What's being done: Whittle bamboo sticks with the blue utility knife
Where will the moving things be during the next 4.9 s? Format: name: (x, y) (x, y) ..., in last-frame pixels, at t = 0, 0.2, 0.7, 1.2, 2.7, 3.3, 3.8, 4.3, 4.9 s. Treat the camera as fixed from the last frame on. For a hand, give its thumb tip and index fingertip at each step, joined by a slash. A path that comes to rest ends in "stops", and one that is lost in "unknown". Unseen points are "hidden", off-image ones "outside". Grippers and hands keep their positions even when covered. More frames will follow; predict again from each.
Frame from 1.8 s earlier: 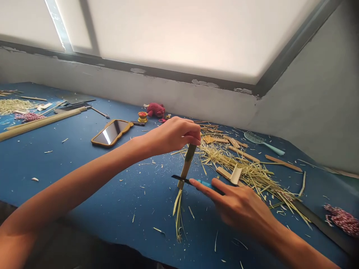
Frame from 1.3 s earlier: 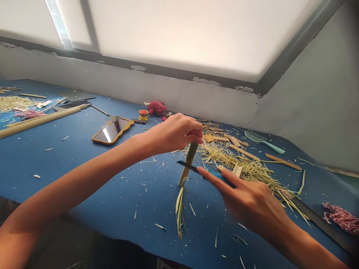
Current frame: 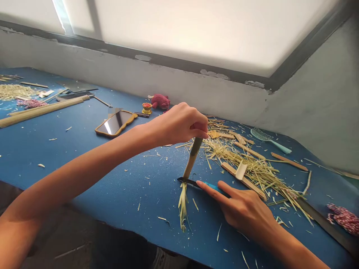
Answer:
short bamboo stick: (192, 158) (192, 159) (191, 157) (192, 157) (187, 149) (184, 149) (185, 149) (191, 115) (165, 61)
blue utility knife: (208, 187) (214, 171) (208, 185) (211, 176) (203, 173) (197, 178) (208, 183) (220, 180) (188, 181)
small bunch of bamboo shavings: (183, 204) (183, 204) (183, 204) (183, 204) (183, 204) (183, 204) (183, 204) (183, 204) (173, 191)
left hand: (208, 134)/(205, 137) (207, 132)/(204, 137) (206, 132)/(202, 137) (204, 132)/(202, 135) (200, 129)/(204, 131) (195, 128)/(197, 129) (195, 137)/(202, 130) (195, 102)/(199, 89) (156, 43)/(163, 22)
right hand: (225, 192)/(199, 181) (232, 183)/(205, 169) (226, 191)/(199, 179) (221, 186)/(202, 173) (212, 181)/(209, 176) (208, 185)/(202, 182) (217, 189)/(211, 180) (209, 196)/(214, 191) (189, 199)/(188, 197)

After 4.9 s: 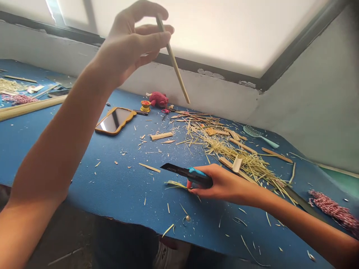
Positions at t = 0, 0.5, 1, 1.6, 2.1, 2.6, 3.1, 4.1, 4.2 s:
short bamboo stick: (173, 59) (173, 69) (172, 74) (179, 115) (214, 137) (220, 155) (206, 156) (198, 158) (199, 158)
blue utility knife: (192, 175) (179, 165) (167, 155) (233, 142) (257, 140) (272, 149) (228, 166) (211, 164) (211, 164)
left hand: (166, 41)/(173, 20) (168, 47)/(171, 32) (171, 55)/(172, 40) (184, 97)/(186, 87) (194, 122)/(193, 121) (217, 165)/(218, 158) (220, 139)/(217, 141) (218, 134)/(213, 140) (218, 135)/(213, 140)

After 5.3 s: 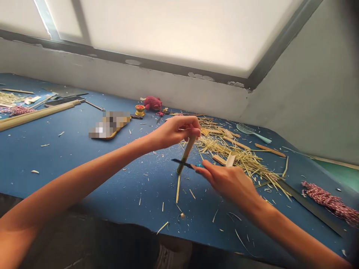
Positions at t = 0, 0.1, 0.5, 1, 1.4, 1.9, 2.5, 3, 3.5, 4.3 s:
blue utility knife: (198, 169) (200, 163) (200, 163) (193, 175) (196, 167) (193, 174) (192, 176) (200, 159) (201, 163) (206, 172)
left hand: (202, 131)/(198, 136) (201, 130)/(197, 135) (202, 131)/(198, 136) (201, 131)/(197, 135) (199, 130)/(195, 135) (195, 128)/(190, 132) (191, 126)/(187, 130) (195, 126)/(189, 132) (195, 127)/(192, 132) (198, 127)/(194, 131)
right hand: (198, 171)/(207, 173) (200, 166)/(210, 170) (202, 164)/(208, 169) (193, 176)/(203, 178) (196, 169)/(205, 171) (191, 176)/(202, 179) (191, 177)/(201, 180) (199, 161)/(208, 165) (198, 169)/(206, 173) (215, 182)/(202, 163)

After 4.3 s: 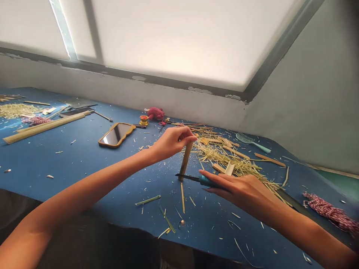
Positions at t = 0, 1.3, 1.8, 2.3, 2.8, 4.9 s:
blue utility knife: (204, 180) hidden (200, 173) (197, 178) (196, 180) (194, 174)

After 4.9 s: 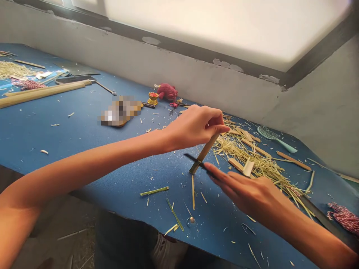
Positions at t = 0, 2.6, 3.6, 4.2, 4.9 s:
short bamboo stick: (205, 152) (205, 153) (209, 151) (248, 135) (225, 142)
blue utility knife: (211, 170) hidden (212, 173) (241, 145) (238, 146)
left hand: (227, 129)/(220, 133) (230, 131)/(218, 135) (232, 129)/(223, 133) (243, 155)/(233, 148) (221, 149)/(214, 163)

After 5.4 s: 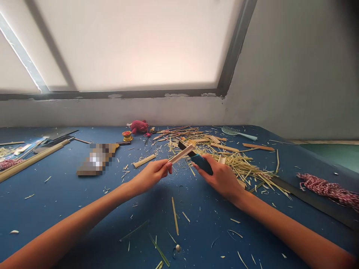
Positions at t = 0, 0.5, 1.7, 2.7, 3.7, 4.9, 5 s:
short bamboo stick: (179, 157) (165, 157) (183, 172) (185, 179) (184, 180) (187, 195) (190, 202)
blue utility knife: (197, 158) (194, 164) (206, 157) (214, 153) (205, 156) (214, 159) (213, 160)
left hand: (173, 164)/(172, 175) (157, 158)/(156, 161) (186, 181)/(185, 187) (189, 189)/(184, 195) (190, 189)/(183, 196) (195, 205)/(200, 201) (196, 204)/(201, 199)
right hand: (196, 167)/(199, 161) (196, 172)/(196, 165) (191, 173)/(197, 156) (201, 163)/(204, 156) (192, 170)/(196, 161) (200, 164)/(202, 161) (198, 167)/(198, 163)

